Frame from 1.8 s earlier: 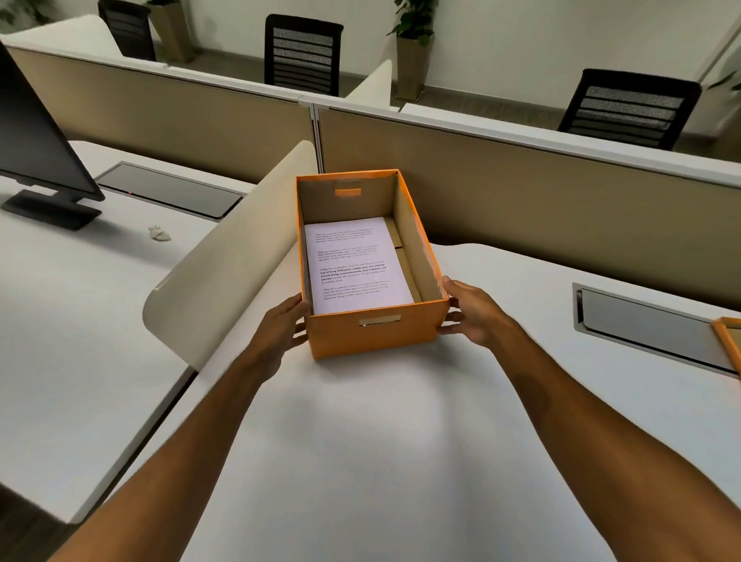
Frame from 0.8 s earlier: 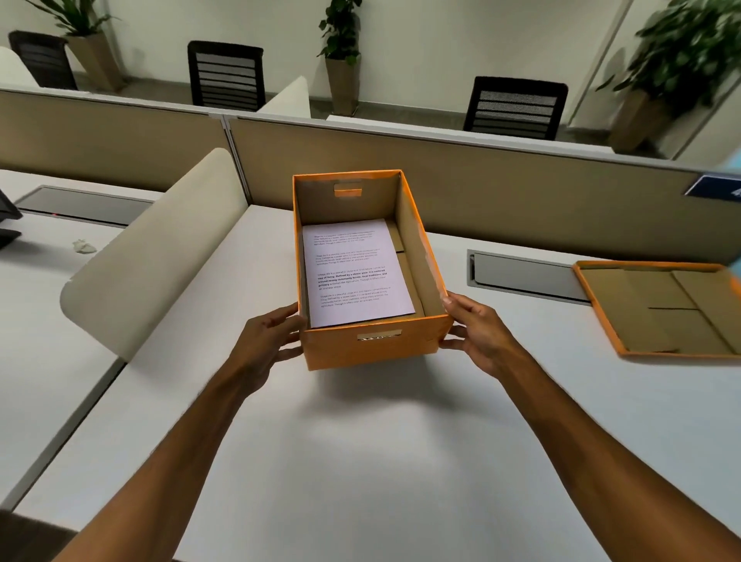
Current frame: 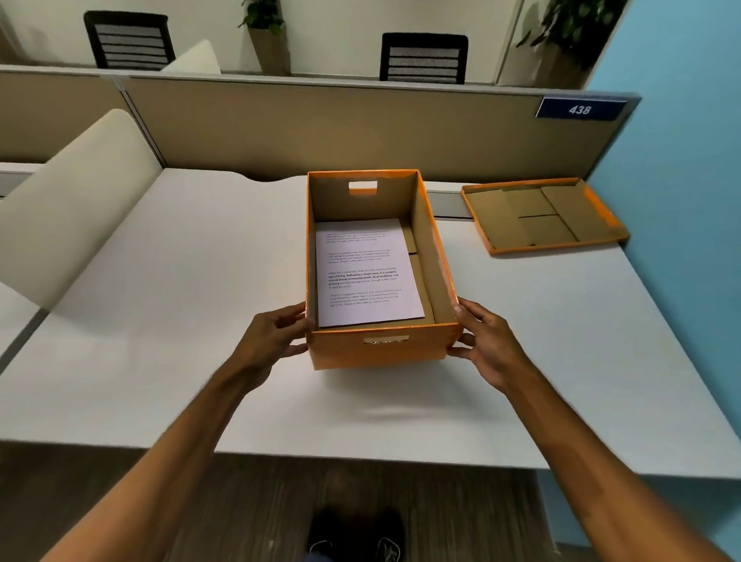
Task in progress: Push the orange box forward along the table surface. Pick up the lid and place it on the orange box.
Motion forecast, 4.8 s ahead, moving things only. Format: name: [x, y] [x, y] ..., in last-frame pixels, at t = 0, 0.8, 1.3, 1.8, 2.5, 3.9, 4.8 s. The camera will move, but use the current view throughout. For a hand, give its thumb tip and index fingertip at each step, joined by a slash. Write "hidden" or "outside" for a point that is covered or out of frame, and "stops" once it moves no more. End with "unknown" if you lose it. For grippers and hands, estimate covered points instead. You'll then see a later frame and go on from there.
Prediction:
orange cardboard box: [375, 271] [388, 326] [348, 323] stops
orange box lid: [542, 216] [542, 216] [542, 216] [542, 216] [542, 216] [536, 218] [559, 211]
left hand: [313, 319]/[315, 304] [300, 389]/[307, 370] [322, 393]/[300, 353] [489, 400]/[481, 357] [601, 295]/[586, 275] [509, 238]/[508, 236] [583, 285]/[558, 249]
right hand: [455, 308]/[450, 299] [464, 399]/[457, 385] [481, 400]/[476, 395] [586, 402]/[579, 387] [675, 311]/[665, 304] [589, 231]/[589, 227] [642, 256]/[641, 246]

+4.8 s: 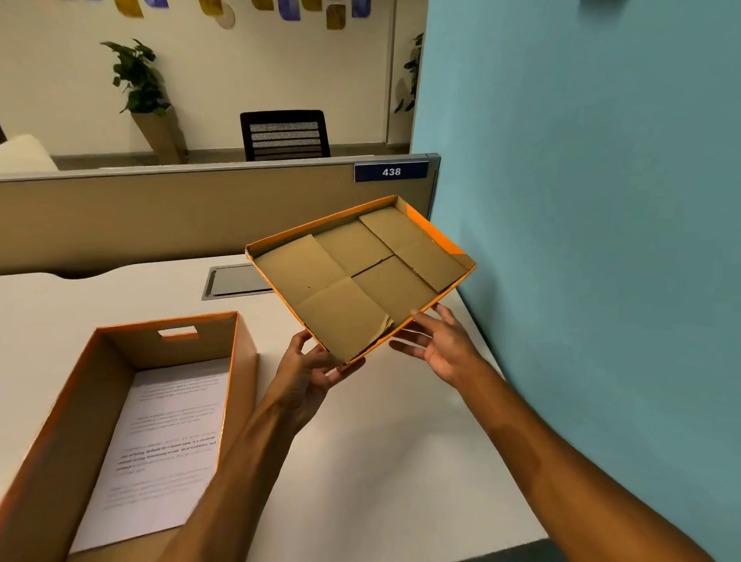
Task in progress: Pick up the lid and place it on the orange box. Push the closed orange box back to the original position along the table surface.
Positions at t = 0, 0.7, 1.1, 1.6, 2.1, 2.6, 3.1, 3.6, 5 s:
orange box lid: [359, 275] [278, 335] [155, 356] [46, 324] [153, 340] [175, 330] [115, 372] [123, 427] [138, 445]
left hand: [341, 365]/[326, 326] [286, 535]/[242, 441] outside/[120, 482] outside/[11, 531] outside/[52, 458] [20, 517]/[47, 458] outside outside outside/[16, 482]
right hand: [412, 317]/[421, 303] [351, 431]/[370, 385] [2, 503]/[63, 431] outside [51, 458]/[102, 433] [159, 473]/[263, 396] [209, 461]/[237, 442] [190, 514]/[214, 500] [185, 501]/[211, 470]

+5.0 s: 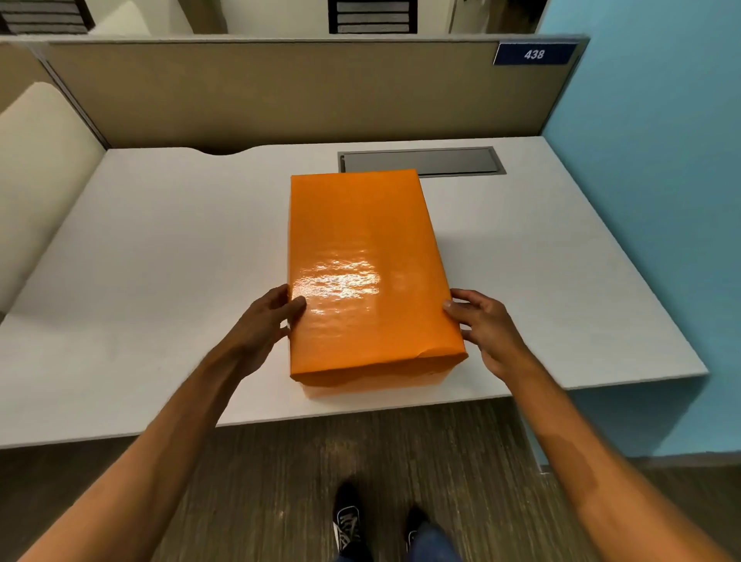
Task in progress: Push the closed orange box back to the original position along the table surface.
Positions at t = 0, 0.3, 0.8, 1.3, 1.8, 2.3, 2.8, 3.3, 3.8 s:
orange cardboard box: [370, 301] [370, 301] [370, 301] [370, 301] [370, 301] [372, 299] [369, 293] [312, 265] [207, 226]
orange box lid: [368, 272] [368, 272] [367, 273] [367, 278] [368, 273] [370, 276] [367, 271] [303, 236] [182, 192]
left hand: [302, 295]/[302, 283] [302, 259]/[301, 255] [301, 205]/[298, 208] [306, 203]/[303, 206] [312, 231]/[293, 222] [306, 264]/[293, 247] [310, 275]/[291, 245] [230, 238]/[215, 211] [108, 194]/[101, 171]
right hand: [447, 299]/[449, 287] [438, 263]/[440, 259] [420, 196]/[419, 202] [415, 193]/[415, 205] [419, 217]/[427, 212] [429, 253]/[435, 238] [422, 257]/[430, 239] [358, 220]/[368, 198] [235, 178]/[257, 162]

